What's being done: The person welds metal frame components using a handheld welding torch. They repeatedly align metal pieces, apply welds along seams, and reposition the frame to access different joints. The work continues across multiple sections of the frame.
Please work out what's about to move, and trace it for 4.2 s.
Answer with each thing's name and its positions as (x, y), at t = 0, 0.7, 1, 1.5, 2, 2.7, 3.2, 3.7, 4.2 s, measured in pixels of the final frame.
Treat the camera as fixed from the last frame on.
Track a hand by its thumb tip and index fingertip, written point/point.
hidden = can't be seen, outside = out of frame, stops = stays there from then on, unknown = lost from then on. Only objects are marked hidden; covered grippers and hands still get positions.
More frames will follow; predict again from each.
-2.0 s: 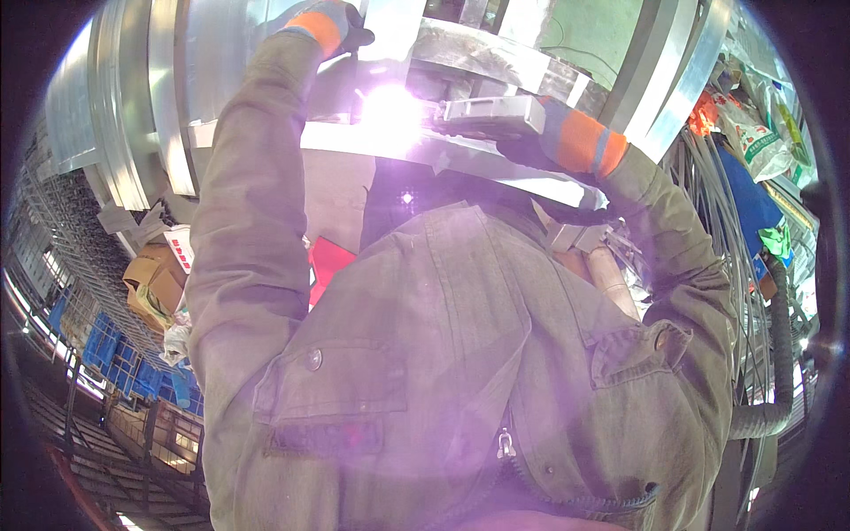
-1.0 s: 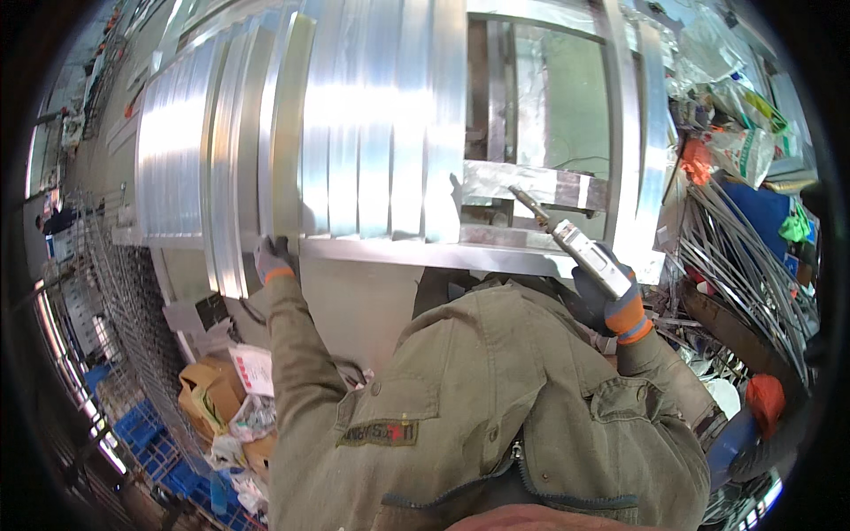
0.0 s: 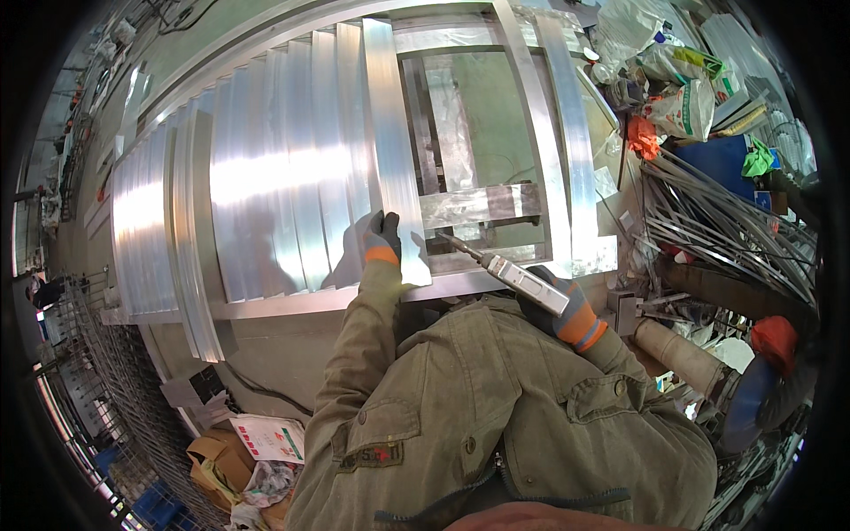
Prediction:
handheld welding torch: (523, 283) (532, 274) (534, 269) (569, 254) (578, 188) (465, 243) stops
aluminum slat: (393, 149) (400, 168) (406, 182) (401, 191) (401, 200) (401, 209) stops
right hand: (526, 302)/(522, 279) (530, 293)/(527, 267) (525, 285)/(526, 263) (556, 272)/(555, 254) (580, 223)/(570, 207) (482, 254)/(471, 242) (484, 259)/(477, 249) (471, 253)/(469, 241) (476, 259)/(471, 249)

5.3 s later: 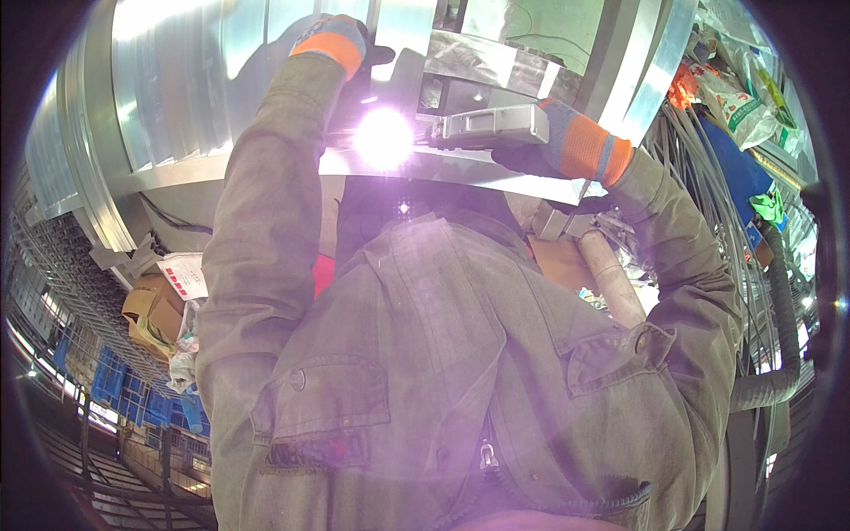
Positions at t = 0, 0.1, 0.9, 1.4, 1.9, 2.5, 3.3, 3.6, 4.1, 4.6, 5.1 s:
handheld welding torch: (489, 127) (490, 127) (500, 131) (505, 132) (579, 205) (443, 252) (544, 239) (585, 240) (600, 237) (605, 235) (604, 229)
aluminum slat: (402, 48) (403, 48) (401, 47) (403, 46) outside stops
aluminum slat: (98, 109) (98, 109) (98, 109) (98, 109) (98, 109) (99, 69) outside outside outside outside outside
left hand: (383, 51)/(352, 54) (383, 51)/(353, 52) (381, 54)/(352, 51) (383, 56)/(351, 54) (209, 86)/(192, 85) (127, 165)/(116, 165) (298, 73)/(301, 66) (388, 49)/(378, 40) (412, 51)/(418, 51) (427, 45)/(408, 33) (431, 30)/(409, 19)
right hand: (513, 155)/(506, 137) (512, 153)/(506, 134) (519, 156)/(520, 137) (523, 160)/(516, 139) (559, 218)/(564, 189) (425, 271)/(440, 247) (524, 257)/(536, 232) (566, 254)/(578, 233) (583, 251)/(596, 234) (587, 248)/(600, 230) (587, 244)/(599, 226)

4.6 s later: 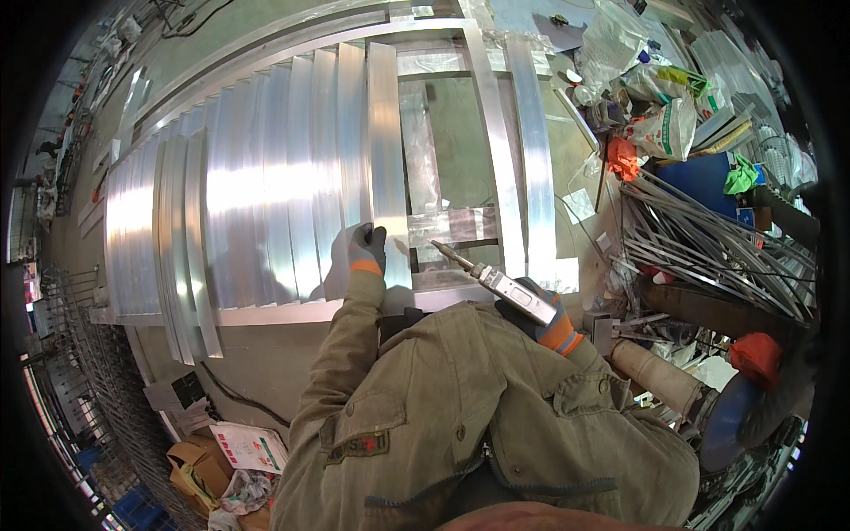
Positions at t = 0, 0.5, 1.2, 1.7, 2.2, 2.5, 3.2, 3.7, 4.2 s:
handheld welding torch: (513, 293) (511, 290) (520, 291) (519, 293) (582, 244) (588, 231) (476, 248) (445, 253) (452, 262)
aluminum slat: (386, 173) (386, 162) (388, 159) (396, 210) (401, 220) (401, 224) (400, 232) stops
right hand: (502, 309)/(508, 292) (502, 306)/(508, 291) (504, 305)/(507, 286) (506, 308)/(506, 287) (567, 278)/(562, 261) (581, 265)/(577, 249) (486, 264)/(474, 247) (459, 266)/(451, 259) (471, 267)/(465, 256)

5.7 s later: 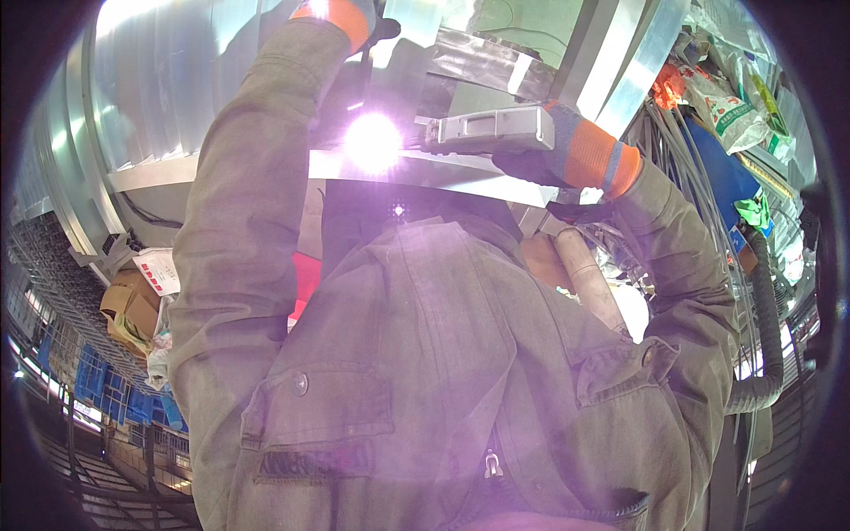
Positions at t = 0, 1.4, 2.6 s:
handheld welding torch: (489, 130) (507, 135) (511, 252)
aluminum slat: (405, 50) (410, 49) outside
left hand: (387, 24)/(363, 15) (385, 22)/(359, 15) (116, 134)/(102, 126)
right hand: (513, 161)/(500, 138) (520, 165)/(517, 147) (495, 267)/(507, 243)

